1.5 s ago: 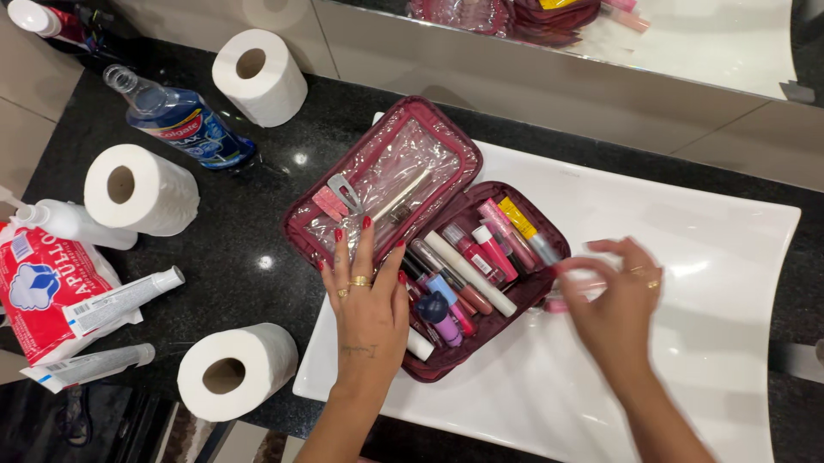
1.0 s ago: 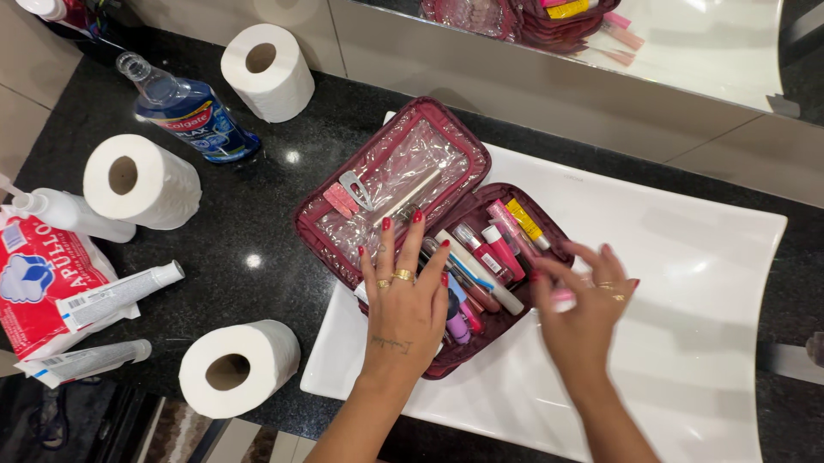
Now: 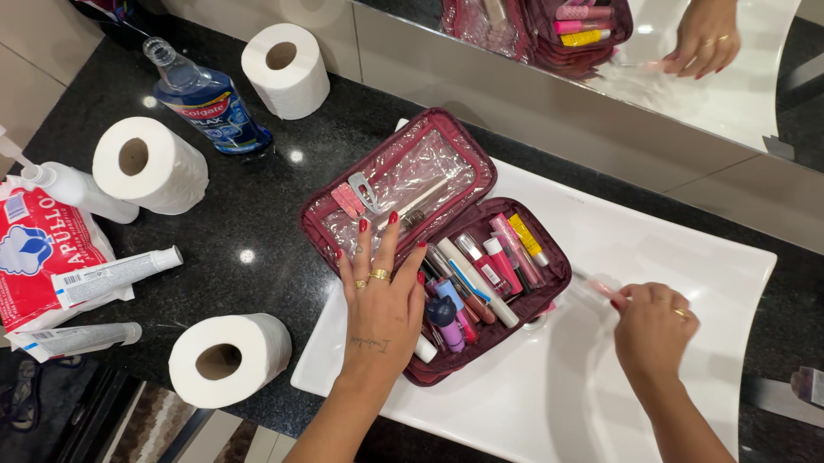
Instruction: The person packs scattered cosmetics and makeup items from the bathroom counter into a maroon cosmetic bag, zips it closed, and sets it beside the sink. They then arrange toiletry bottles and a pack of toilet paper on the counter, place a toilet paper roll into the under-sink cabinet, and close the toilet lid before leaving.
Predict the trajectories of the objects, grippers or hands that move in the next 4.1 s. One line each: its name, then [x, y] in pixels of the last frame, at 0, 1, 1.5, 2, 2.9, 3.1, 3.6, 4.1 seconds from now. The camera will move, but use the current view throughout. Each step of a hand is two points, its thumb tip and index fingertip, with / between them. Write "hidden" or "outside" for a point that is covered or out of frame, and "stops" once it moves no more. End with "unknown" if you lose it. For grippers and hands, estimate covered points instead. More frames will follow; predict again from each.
maroon cosmetic bag: [438, 248] [438, 248] [438, 248] [432, 252] [464, 278] [464, 294] stops
slim pale pink cosmetic tube: [599, 287] [441, 214] [441, 214] [441, 214] hidden hidden hidden hidden
pink lip gloss with white cap: [546, 310] [541, 315] [539, 317] [490, 295] hidden hidden hidden hidden
left hand: [415, 283]/[421, 249] [401, 270]/[406, 239] [447, 273]/[455, 242] [403, 207]/[407, 175] [490, 280]/[487, 284] [506, 339]/[503, 339] [468, 198]/[461, 195] [491, 225]/[478, 221]
right hand: [621, 297]/[622, 294] [512, 204]/[490, 188] [550, 324]/[548, 306] [500, 319]/[510, 300] [570, 259]/[562, 244] [575, 212]/[560, 201] [498, 202]/[465, 211] [491, 208]/[485, 210]

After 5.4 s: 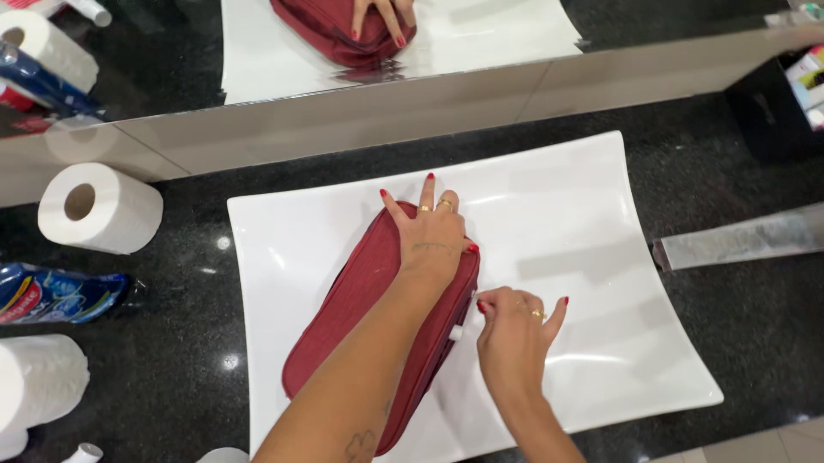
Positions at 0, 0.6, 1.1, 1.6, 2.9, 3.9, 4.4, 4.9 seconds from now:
maroon cosmetic bag: [382, 328] [388, 327] [402, 307] [407, 294] outside outside outside outside
left hand: [464, 248]/[453, 235] [395, 206]/[373, 193] [488, 336]/[489, 312] [499, 267]/[491, 262] [757, 346]/[722, 377] outside/[794, 205] [813, 230]/[786, 233] outside/[799, 243]
right hand: [490, 305]/[483, 303] [468, 336]/[463, 340] [533, 328]/[528, 327] [505, 403]/[506, 396] outside outside outside outside

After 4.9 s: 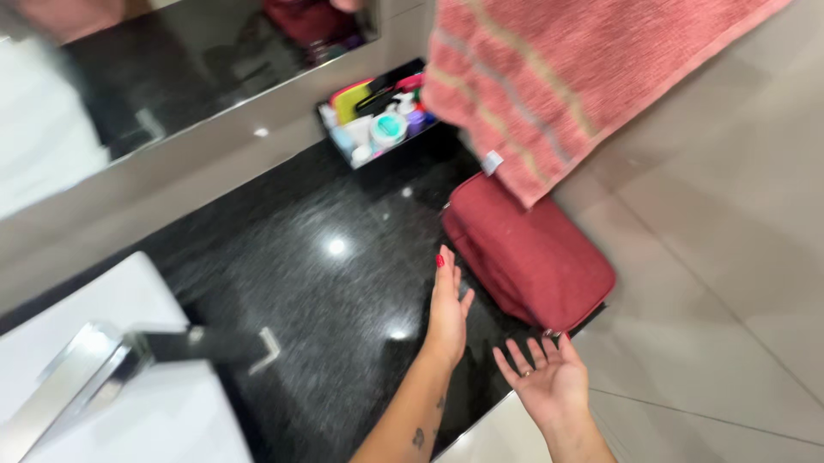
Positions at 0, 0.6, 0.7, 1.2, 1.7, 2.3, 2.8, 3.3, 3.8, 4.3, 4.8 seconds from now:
maroon cosmetic bag: [528, 255] [528, 255] [528, 255] [528, 255] [528, 255] [528, 255] [528, 255] [528, 255] [537, 230] [525, 233] [486, 253]
pink squeeze tube with gold cap: outside outside outside outside outside outside outside [565, 422] [584, 325] [544, 347] [553, 362]
left hand: [436, 258]/[443, 244] outside outside outside outside outside outside [478, 424]/[480, 395] [540, 314]/[559, 282] [516, 314]/[534, 293] [473, 349]/[490, 312]
right hand: [564, 331]/[539, 325] [372, 420]/[358, 410] [329, 436]/[322, 418] outside [33, 437]/outside [39, 447]/[31, 436] outside/[290, 446] [555, 407]/[551, 396] [547, 317]/[567, 311] [524, 348]/[534, 333] [540, 352]/[537, 344]

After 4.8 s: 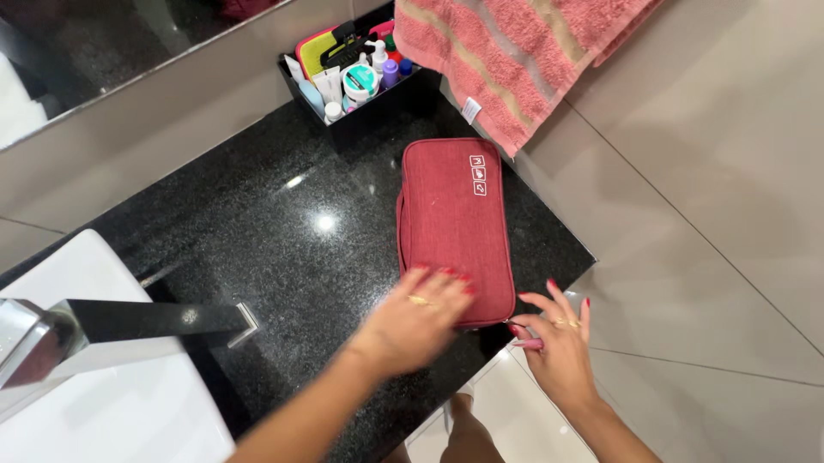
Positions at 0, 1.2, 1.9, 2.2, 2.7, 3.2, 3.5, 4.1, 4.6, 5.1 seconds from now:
maroon cosmetic bag: [456, 231] [422, 257] [422, 263] [414, 257] [437, 276] [428, 257] [430, 255] [425, 254] [468, 255] [502, 192]
pink squeeze tube with gold cap: [528, 343] [467, 272] hidden hidden hidden hidden hidden hidden hidden hidden
left hand: [446, 333]/[463, 293] [352, 257]/[362, 238] [491, 209]/[496, 199] [500, 208]/[498, 204] [421, 176]/[419, 181] [510, 258]/[510, 238] [522, 249]/[511, 233] [386, 196]/[372, 215] [447, 285]/[408, 257] [497, 217]/[451, 198]
right hand: [517, 331]/[514, 323] [461, 286]/[469, 256] [515, 215]/[505, 202] [521, 218]/[525, 210] [501, 279]/[505, 278] [543, 284]/[550, 282] [537, 305]/[547, 307] [492, 302]/[510, 293] [517, 301]/[543, 285] [576, 208]/[571, 200]

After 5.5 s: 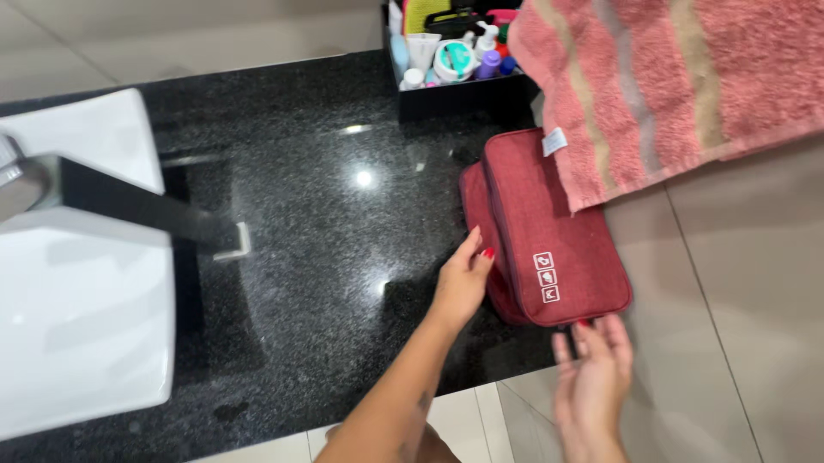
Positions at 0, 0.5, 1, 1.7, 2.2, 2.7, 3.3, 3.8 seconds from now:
white toilet paper roll: hidden outside outside outside outside outside [13, 462] [9, 407]
left hand: [494, 252]/[480, 226] [89, 428]/[127, 377] outside outside outside outside outside outside
right hand: [586, 329]/[610, 313] [280, 352]/[272, 333] outside outside outside outside outside/[3, 432] outside

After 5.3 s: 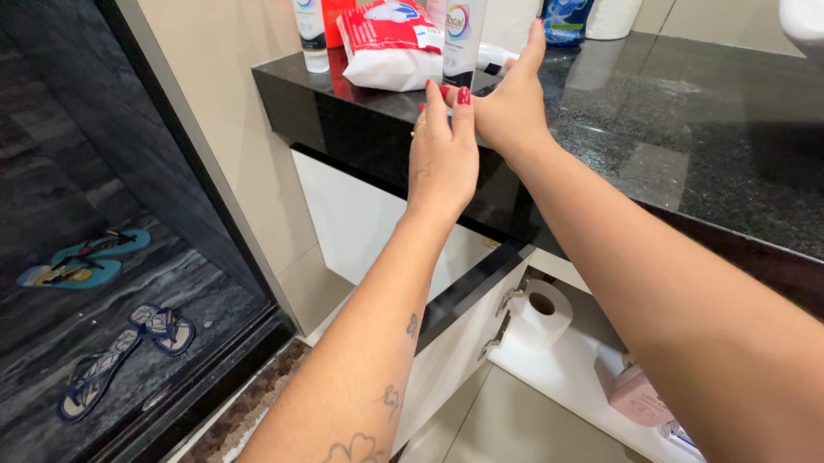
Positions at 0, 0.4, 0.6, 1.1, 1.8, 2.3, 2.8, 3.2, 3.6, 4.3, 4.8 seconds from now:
red and white Colgate toothpaste tube: [461, 41] [461, 39] [470, 14] [625, 176] [607, 358] [596, 353] [600, 341] hidden hidden hidden hidden
red and white Colgate toothpaste tube: [310, 30] [310, 30] [310, 30] [310, 30] [310, 30] [310, 30] [310, 30] [310, 30] [310, 30] [317, 46] outside
left hand: outside [484, 8]/outside [492, 49]/outside [508, 158]/[515, 111] [531, 449]/[551, 408] [523, 443]/[542, 401] [545, 398]/[552, 351] [471, 269]/[472, 211] [369, 179]/[367, 134] [299, 70]/[301, 50] [349, 12]/outside
right hand: [364, 29]/outside [353, 26]/outside outside [555, 166]/[576, 141] [585, 342]/[601, 325] [569, 346]/[612, 307] [537, 386]/[565, 343] [529, 314]/[556, 272] [523, 195]/[543, 154] [311, 15]/[310, 11] outside

